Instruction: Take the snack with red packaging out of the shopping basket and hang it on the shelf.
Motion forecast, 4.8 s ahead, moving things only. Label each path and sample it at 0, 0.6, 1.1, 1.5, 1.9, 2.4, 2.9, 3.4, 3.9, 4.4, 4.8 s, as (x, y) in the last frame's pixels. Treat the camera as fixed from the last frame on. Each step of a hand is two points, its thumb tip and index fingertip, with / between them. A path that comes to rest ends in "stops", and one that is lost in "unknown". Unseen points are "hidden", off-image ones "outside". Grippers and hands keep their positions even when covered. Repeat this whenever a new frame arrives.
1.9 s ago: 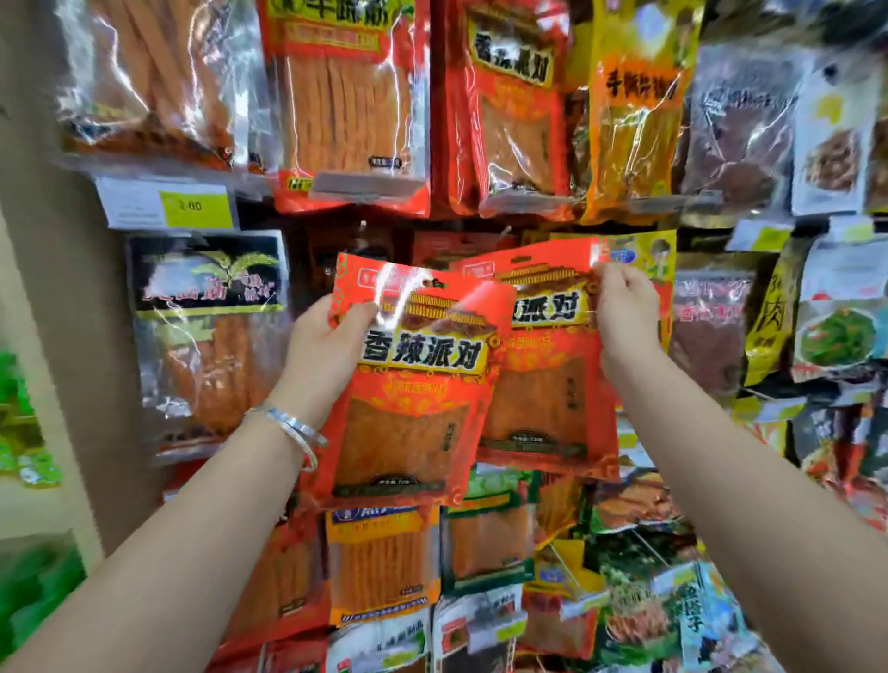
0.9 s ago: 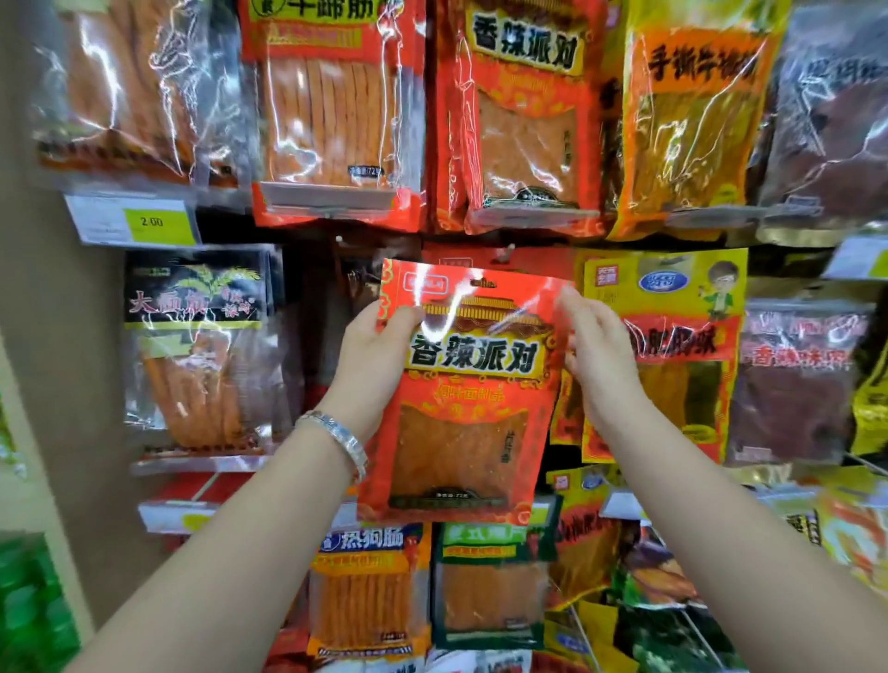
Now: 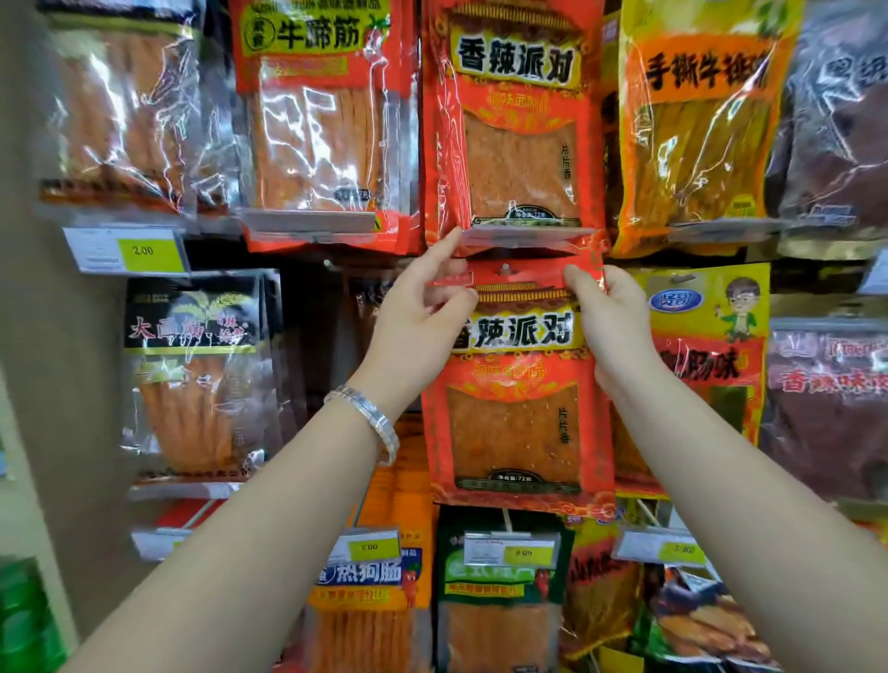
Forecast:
red snack packet: (516, 382) (496, 365) (482, 349) (474, 347) (441, 368) stops
left hand: (469, 285)/(458, 220) (463, 413)/(466, 357) (455, 427)/(459, 365) (461, 415)/(462, 387) outside unknown
right hand: (566, 264)/(558, 279) (519, 414)/(529, 356) (499, 400)/(510, 344) (497, 394)/(500, 369) outside/(449, 661) unknown

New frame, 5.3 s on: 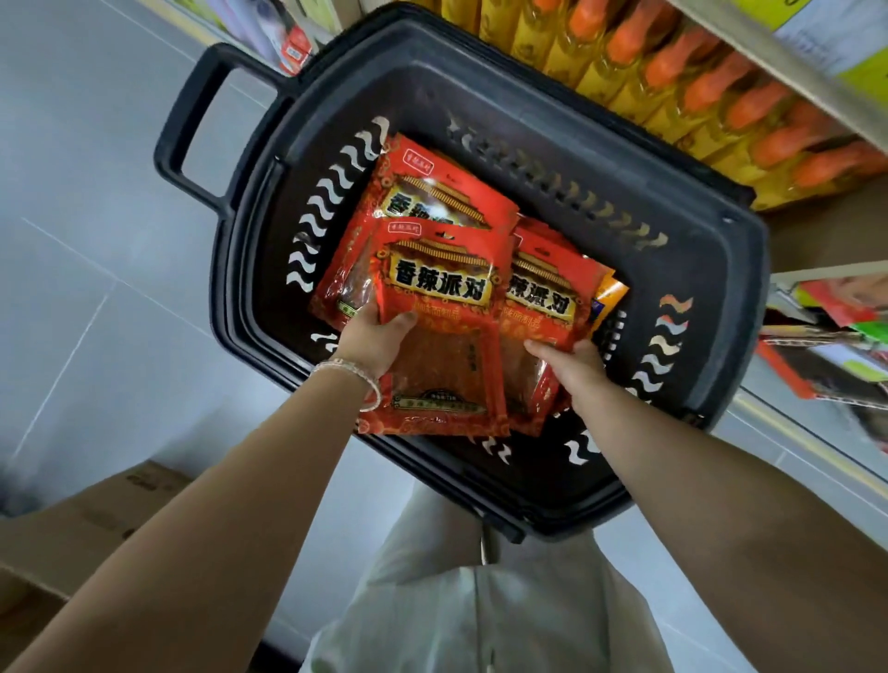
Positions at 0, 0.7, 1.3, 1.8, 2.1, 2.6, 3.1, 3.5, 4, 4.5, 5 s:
red snack packet: (438, 329) (698, 287) hidden hidden hidden hidden hidden hidden hidden hidden hidden
red snack packet: (534, 326) outside hidden hidden hidden hidden hidden hidden hidden hidden hidden
left hand: (412, 305)/(406, 305) (739, 329)/(716, 311) unknown
right hand: (522, 341)/(546, 343) outside unknown

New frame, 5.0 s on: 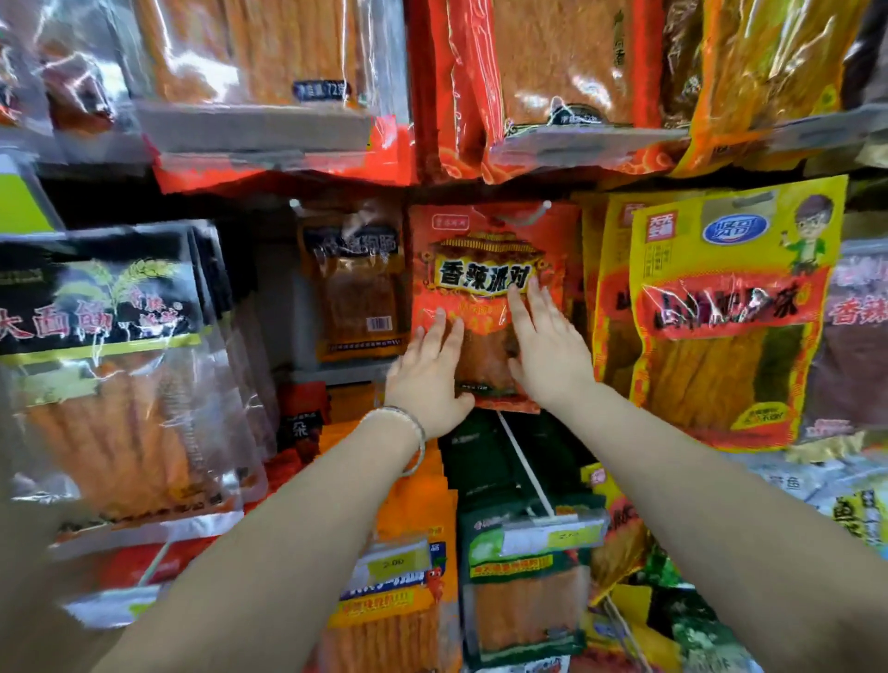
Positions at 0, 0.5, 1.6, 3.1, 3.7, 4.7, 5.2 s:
left hand: (470, 393)/(457, 315) (449, 456)/(449, 414) unknown
right hand: (511, 355)/(515, 282) (527, 429)/(523, 397) outside outside outside outside outside

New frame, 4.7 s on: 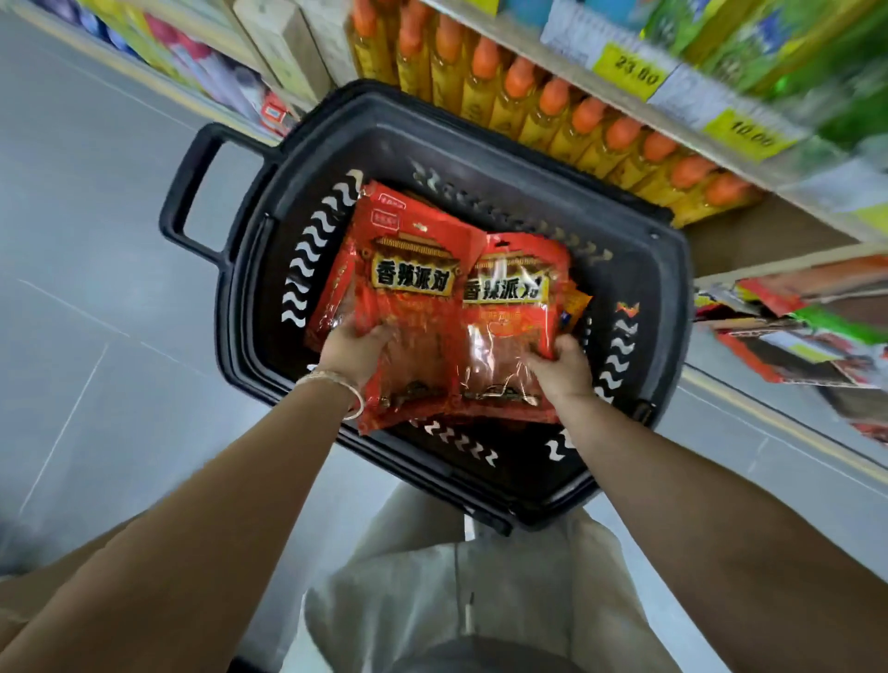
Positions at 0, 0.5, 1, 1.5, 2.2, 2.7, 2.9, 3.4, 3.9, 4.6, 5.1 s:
red snack packet: (412, 308) (560, 277) hidden hidden hidden hidden hidden hidden hidden hidden hidden
red snack packet: (506, 326) (714, 383) outside hidden hidden hidden hidden hidden hidden hidden hidden
left hand: (393, 323)/(388, 325) (551, 280)/(515, 260) unknown
right hand: (517, 353)/(535, 351) (774, 393)/(744, 389) outside unknown

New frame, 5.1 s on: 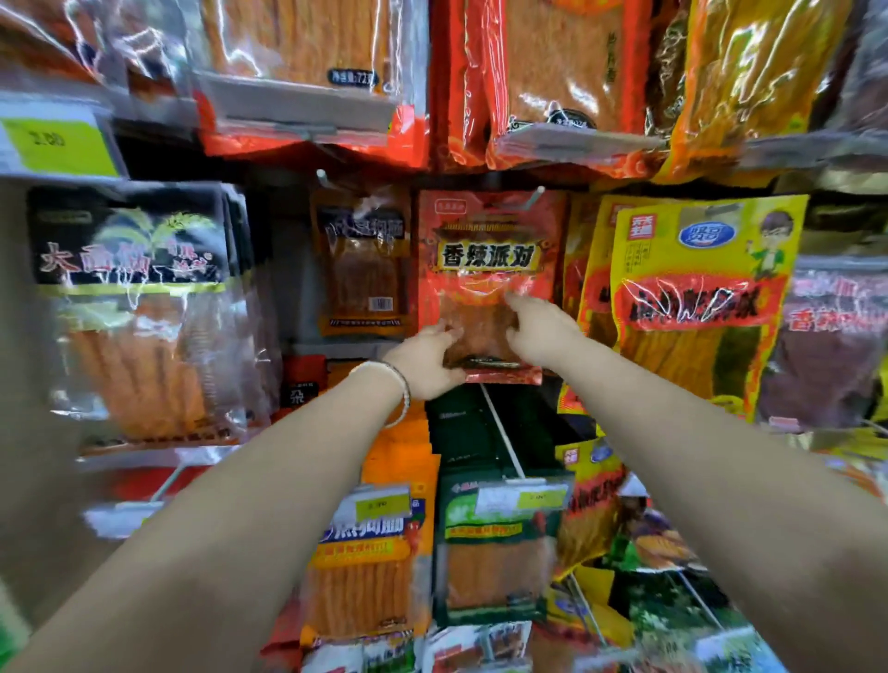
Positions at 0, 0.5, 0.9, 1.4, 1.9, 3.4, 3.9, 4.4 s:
red snack packet: (488, 284) (464, 347) stops
left hand: (465, 370)/(458, 325) outside unknown
right hand: (508, 328)/(506, 287) outside outside outside outside outside outside outside

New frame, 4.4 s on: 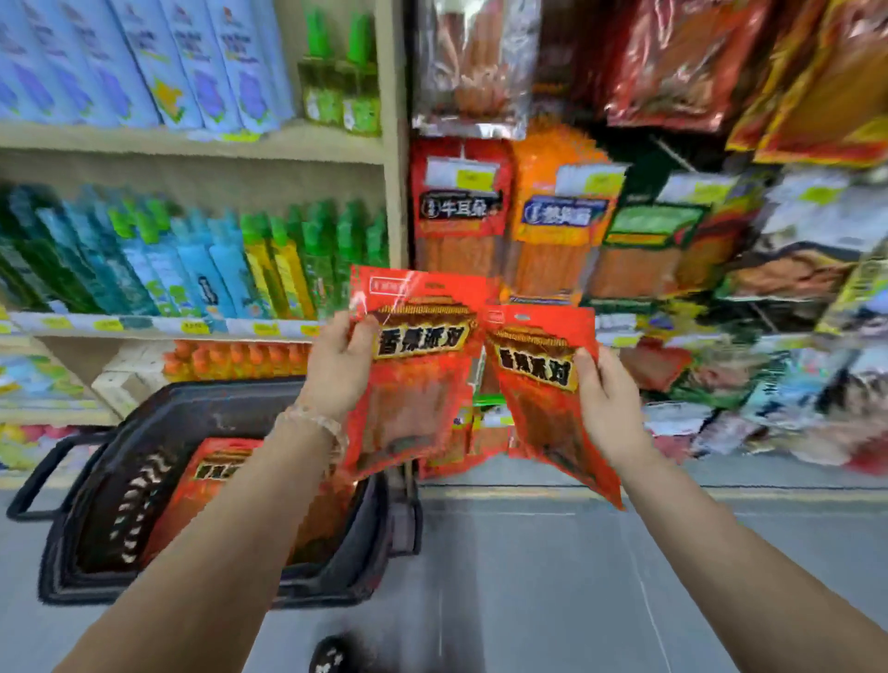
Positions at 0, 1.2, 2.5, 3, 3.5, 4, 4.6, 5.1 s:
red snack packet: (409, 372) (678, 70) (781, 11) (728, 34) (676, 38) (698, 24) hidden hidden
red snack packet: (548, 395) (774, 29) hidden (819, 30) hidden hidden hidden hidden
left hand: (370, 318)/(380, 328) outside outside (698, 61)/(718, 8) (648, 113)/(667, 52) (666, 107)/(664, 83) (560, 644)/(572, 646) outside
right hand: (578, 352)/(566, 370) outside outside (796, 23)/outside (696, 79)/(713, 13) (703, 85)/(697, 73) (638, 556)/(641, 555) (553, 630)/(559, 635)

